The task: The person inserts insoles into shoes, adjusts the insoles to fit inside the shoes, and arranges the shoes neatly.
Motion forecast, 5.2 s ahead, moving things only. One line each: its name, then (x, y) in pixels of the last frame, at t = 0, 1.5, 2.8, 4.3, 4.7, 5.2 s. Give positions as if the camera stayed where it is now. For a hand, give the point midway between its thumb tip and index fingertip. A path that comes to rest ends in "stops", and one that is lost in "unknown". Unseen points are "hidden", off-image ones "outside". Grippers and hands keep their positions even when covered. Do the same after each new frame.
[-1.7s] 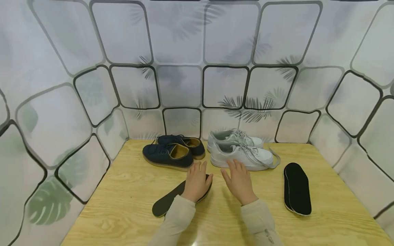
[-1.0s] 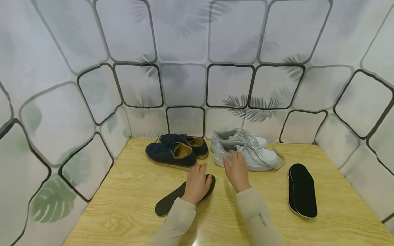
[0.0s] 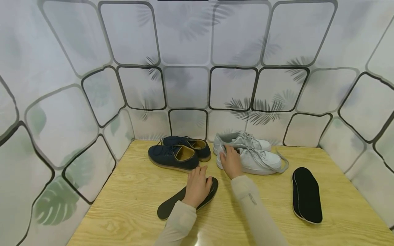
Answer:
white sneaker: (250, 160) (253, 172) (253, 184) (257, 187) (260, 188) (265, 193)
left hand: (210, 171) (219, 171) (243, 187) (252, 197) (255, 198) (257, 197)
right hand: (222, 148) (228, 179) (259, 179) (263, 182) (266, 182) (275, 179)

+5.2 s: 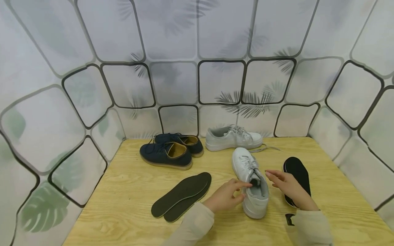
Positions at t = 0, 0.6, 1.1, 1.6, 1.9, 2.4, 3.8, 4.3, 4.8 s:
black insole with white underside: (299, 178) (298, 177) (299, 173) (254, 152) (238, 163) (239, 166) (290, 203) (279, 203) (268, 203)
left hand: (249, 190) (243, 186) (241, 185) (230, 172) (225, 162) (227, 164) (255, 174) stops
right hand: (266, 171) (293, 185) (296, 181) (261, 161) (247, 169) (240, 165) (276, 193) unknown

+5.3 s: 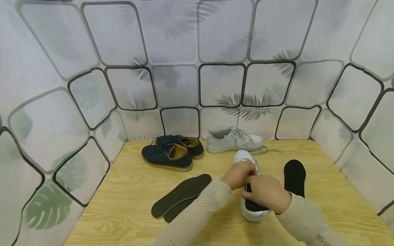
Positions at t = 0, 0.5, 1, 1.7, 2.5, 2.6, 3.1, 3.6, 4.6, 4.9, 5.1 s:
black insole with white underside: (255, 204) (260, 206) (261, 199) (252, 189) (252, 186) (252, 185) (251, 186) (251, 187) (254, 190) stops
left hand: (254, 176) (253, 177) (253, 176) (254, 177) (254, 177) (254, 177) (253, 177) (255, 177) (253, 175) (245, 168) (245, 168)
right hand: (246, 192) (251, 195) (255, 190) (252, 199) (252, 198) (253, 195) (248, 191) (253, 197) unknown

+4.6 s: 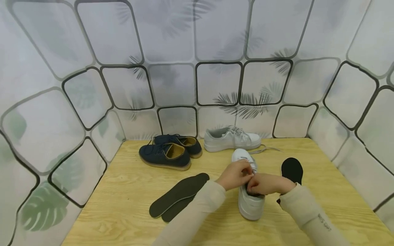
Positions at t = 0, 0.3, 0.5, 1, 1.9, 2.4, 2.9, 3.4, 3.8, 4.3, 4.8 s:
white sneaker: (231, 139) (231, 139) (231, 139) (231, 139) (231, 139) (231, 139) (231, 139) (230, 138) (231, 139) (226, 143) (222, 149)
pair of dark olive insoles: (179, 196) (179, 196) (179, 196) (179, 196) (179, 196) (175, 190) (167, 185) (162, 187) stops
left hand: (251, 174) (243, 167) (243, 166) (241, 166) (239, 169) (213, 184) (202, 183) (210, 144) (213, 142) (217, 152) (222, 160)

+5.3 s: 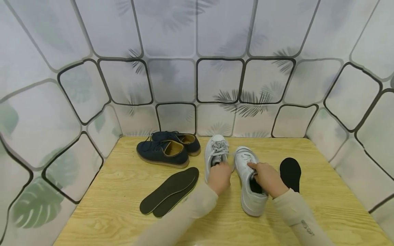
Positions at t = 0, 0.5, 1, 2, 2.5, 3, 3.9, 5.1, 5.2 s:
white sneaker: (251, 180) (252, 182) (254, 184) (254, 185) stops
white sneaker: (217, 158) (220, 165) (221, 166) (225, 172) (225, 173) (224, 173) (226, 180) stops
black insole with white underside: (290, 175) (290, 175) (290, 175) (290, 175) (290, 175) (290, 180) (291, 178) (244, 159) (244, 160)
left hand: (226, 174) (231, 181) (228, 181) (234, 187) (234, 187) (240, 187) (228, 148) (232, 151) (232, 154)
right hand: (251, 169) (251, 169) (251, 169) (251, 169) (250, 169) (282, 181) (282, 187) (261, 165) (259, 166)

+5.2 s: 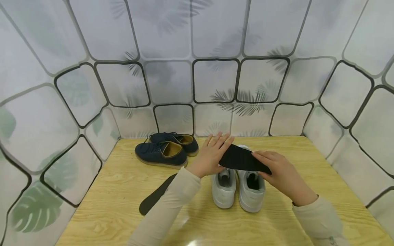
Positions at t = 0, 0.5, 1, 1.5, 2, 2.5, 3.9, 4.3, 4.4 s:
black insole with white underside: (240, 158) (244, 156) (255, 159) (254, 179) (252, 194) (235, 187) (231, 198) (232, 190) (230, 187)
left hand: (229, 153) (229, 155) (234, 152) (226, 172) (227, 164) stops
right hand: (256, 164) (247, 158) (243, 157) (246, 159) (241, 180) (229, 176) (224, 186) (224, 179) (224, 178)

